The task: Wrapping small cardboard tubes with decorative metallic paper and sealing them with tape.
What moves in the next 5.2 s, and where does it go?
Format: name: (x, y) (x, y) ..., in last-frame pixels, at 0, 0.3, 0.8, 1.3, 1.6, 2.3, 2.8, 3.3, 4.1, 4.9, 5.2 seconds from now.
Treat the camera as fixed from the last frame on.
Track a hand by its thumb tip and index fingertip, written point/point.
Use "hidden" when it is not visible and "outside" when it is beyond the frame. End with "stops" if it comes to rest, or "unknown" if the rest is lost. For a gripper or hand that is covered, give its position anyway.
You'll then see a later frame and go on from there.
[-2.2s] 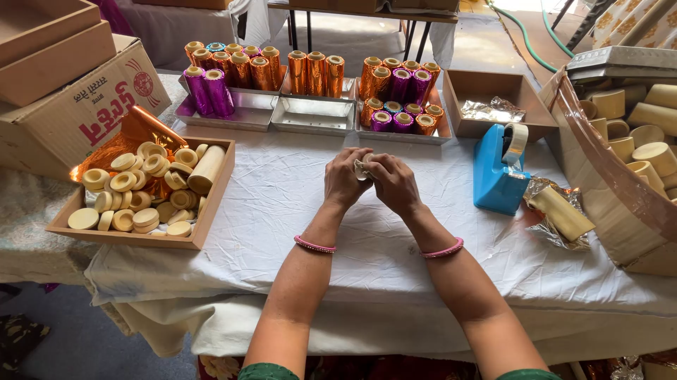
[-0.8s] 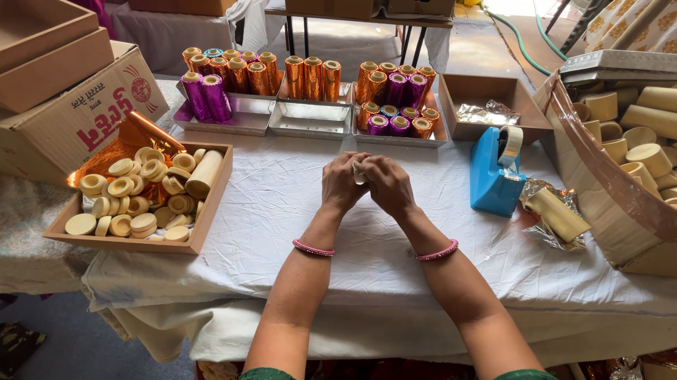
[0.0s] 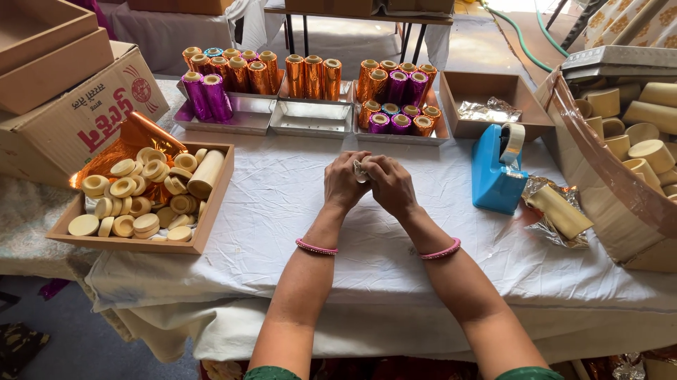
short beige cardboard tube: (358, 170) (359, 170) (360, 169) (364, 165) (365, 164) (359, 169) (348, 160) (363, 167) (364, 174) stops
white wiping cloth: (362, 172) (363, 173) (365, 169) (370, 161) (370, 161) (363, 172) (361, 160) (370, 151) (369, 159) (382, 166) (377, 164)
left hand: (379, 177)/(369, 154) (380, 177)/(370, 155) (380, 178)/(367, 153) (377, 176)/(369, 155) (378, 175)/(369, 154) (381, 177)/(371, 155) (344, 145)/(353, 150) (360, 154)/(362, 159) (359, 154)/(361, 170) (360, 151)/(365, 162) (358, 152)/(366, 166)
right hand: (366, 170)/(364, 165) (365, 168)/(364, 164) (368, 171)/(366, 167) (375, 164)/(375, 157) (377, 162)/(376, 155) (365, 169)/(364, 163) (365, 172)/(365, 161) (375, 165)/(371, 153) (373, 171)/(366, 161) (379, 171)/(376, 158) (379, 173)/(373, 159)

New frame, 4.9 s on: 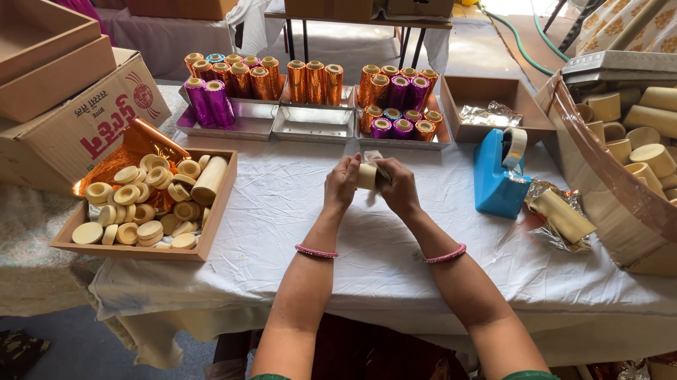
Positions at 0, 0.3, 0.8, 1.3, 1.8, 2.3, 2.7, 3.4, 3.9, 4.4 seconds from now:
short beige cardboard tube: (366, 176) (363, 180) (354, 179) (351, 170) (353, 169) (360, 178) (358, 164) (370, 165) (368, 173) (350, 169)
white wiping cloth: (378, 171) (373, 169) (367, 178) (362, 164) (369, 173) (373, 174) (387, 165) (386, 182) (386, 178) (359, 164)
left hand: (356, 156)/(361, 166) (354, 157)/(362, 171) (341, 155)/(349, 170) (348, 157)/(350, 164) (345, 151)/(341, 158) (355, 159)/(352, 163) (366, 166)/(360, 153) (383, 179)/(363, 157) (382, 185)/(367, 161) (367, 177)/(350, 154)
right hand: (375, 175)/(371, 163) (375, 177)/(369, 164) (370, 182)/(366, 180) (358, 179)/(361, 157) (368, 182)/(362, 173) (356, 197)/(358, 169) (366, 173)/(374, 157) (390, 156)/(376, 164) (387, 159)/(381, 160) (365, 183)/(356, 175)

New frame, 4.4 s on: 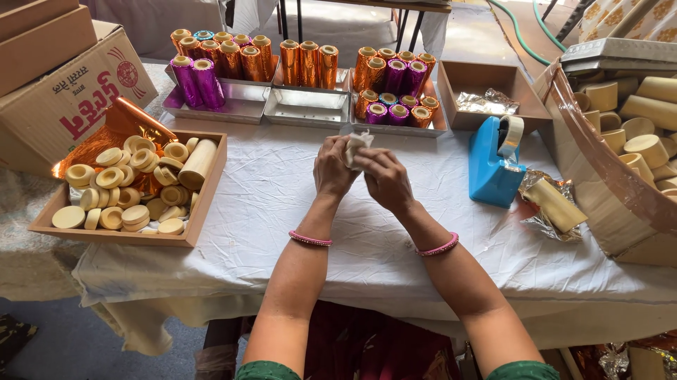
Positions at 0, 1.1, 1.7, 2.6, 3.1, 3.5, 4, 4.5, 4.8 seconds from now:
white wiping cloth: (359, 148) (365, 147) (359, 154) (361, 150) (362, 154) (362, 157) (366, 160) (360, 154) (360, 155)
left hand: (366, 161)/(349, 137) (358, 156)/(353, 137) (359, 158)/(354, 138) (356, 163)/(356, 138) (356, 160)/(347, 135) (356, 157)/(349, 135) (349, 164)/(343, 136) (358, 156)/(349, 136) (360, 161)/(356, 140)

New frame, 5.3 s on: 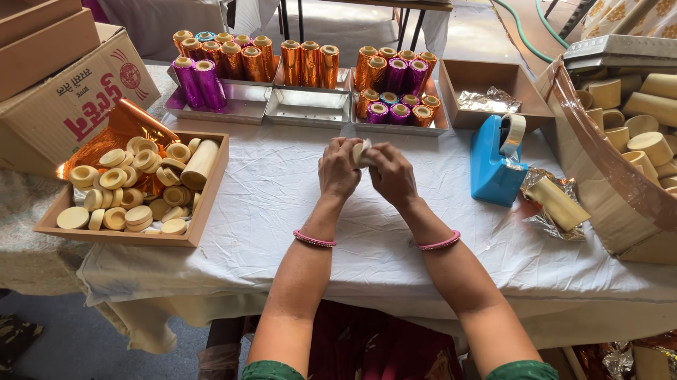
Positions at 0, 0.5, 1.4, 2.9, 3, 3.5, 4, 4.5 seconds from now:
white wiping cloth: (366, 151) (370, 151) (375, 157) (360, 163) (366, 169) (372, 174) (371, 171) (359, 153)
left hand: (358, 164)/(359, 142) (362, 168)/(360, 144) (339, 140)/(340, 149) (347, 143)/(349, 156) (349, 144)/(348, 148) (349, 142)/(347, 150) (334, 139)/(335, 151) (345, 143)/(347, 155)
right hand: (368, 162)/(367, 153) (370, 156)/(371, 142) (380, 154)/(381, 145) (365, 164)/(360, 148) (363, 162)/(361, 148) (366, 160)/(365, 154) (371, 173)/(362, 163) (365, 166)/(354, 148)

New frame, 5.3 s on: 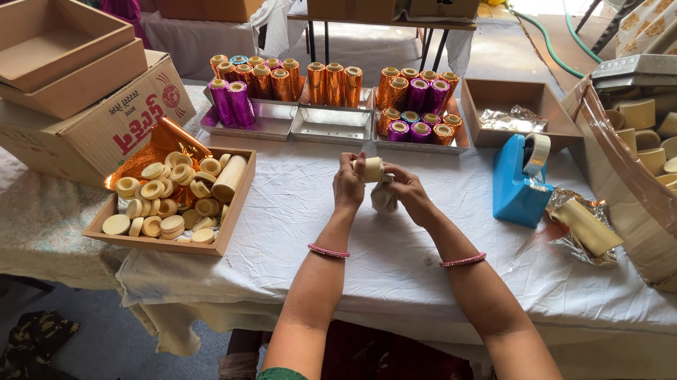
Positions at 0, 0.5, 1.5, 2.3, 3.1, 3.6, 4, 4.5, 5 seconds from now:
white wiping cloth: (384, 194) (380, 163) (391, 175) (394, 190) (389, 166) (383, 168) (393, 196) (391, 190) (401, 179)
left hand: (361, 154)/(359, 160) (360, 156)/(366, 170) (371, 156)/(373, 170) (370, 156)/(367, 162) (358, 152)/(363, 167) (368, 158)/(373, 165) (374, 154)/(375, 162) (375, 154)/(367, 155) (378, 155)/(363, 148)
right hand: (385, 186)/(377, 171) (384, 178)/(375, 160) (391, 175)/(386, 162) (392, 173)/(393, 169) (393, 177)/(387, 165) (386, 178)/(384, 169) (389, 176)/(387, 167) (392, 180)/(386, 176) (410, 166)/(403, 165)

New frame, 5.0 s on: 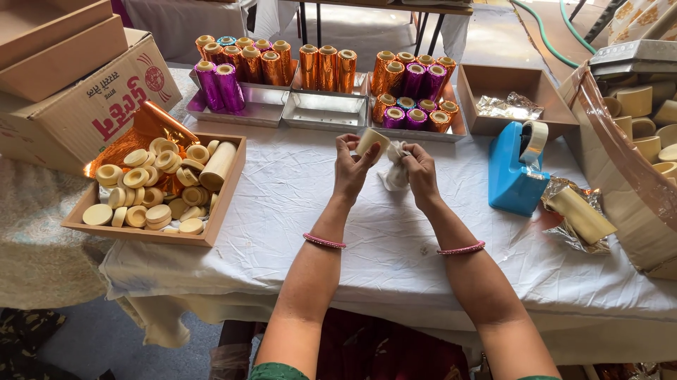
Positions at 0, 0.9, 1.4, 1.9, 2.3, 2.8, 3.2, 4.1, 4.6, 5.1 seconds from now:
short beige cardboard tube: (371, 146) (367, 156) (364, 157) (368, 151) (376, 159) (366, 154) (381, 164) (381, 167) (374, 167) (374, 167)
white wiping cloth: (396, 169) (375, 152) (370, 155) (393, 153) (387, 184) (383, 165) (393, 182) (402, 165) (380, 167) (378, 179)
left hand: (375, 144)/(359, 137) (383, 161)/(368, 141) (376, 161)/(369, 139) (387, 157)/(361, 137) (370, 144)/(366, 142) (355, 138)/(357, 152) (388, 157)/(382, 153) (367, 145)/(373, 155) (362, 145)/(371, 150) (363, 143)/(368, 152)
right hand: (405, 155)/(398, 154) (375, 167)/(373, 151) (372, 173)/(366, 154) (397, 156)/(395, 137) (387, 162)/(381, 160) (387, 164)/(383, 156) (398, 151)/(390, 158) (414, 141)/(410, 139) (389, 168)/(386, 151) (385, 165)/(381, 151)

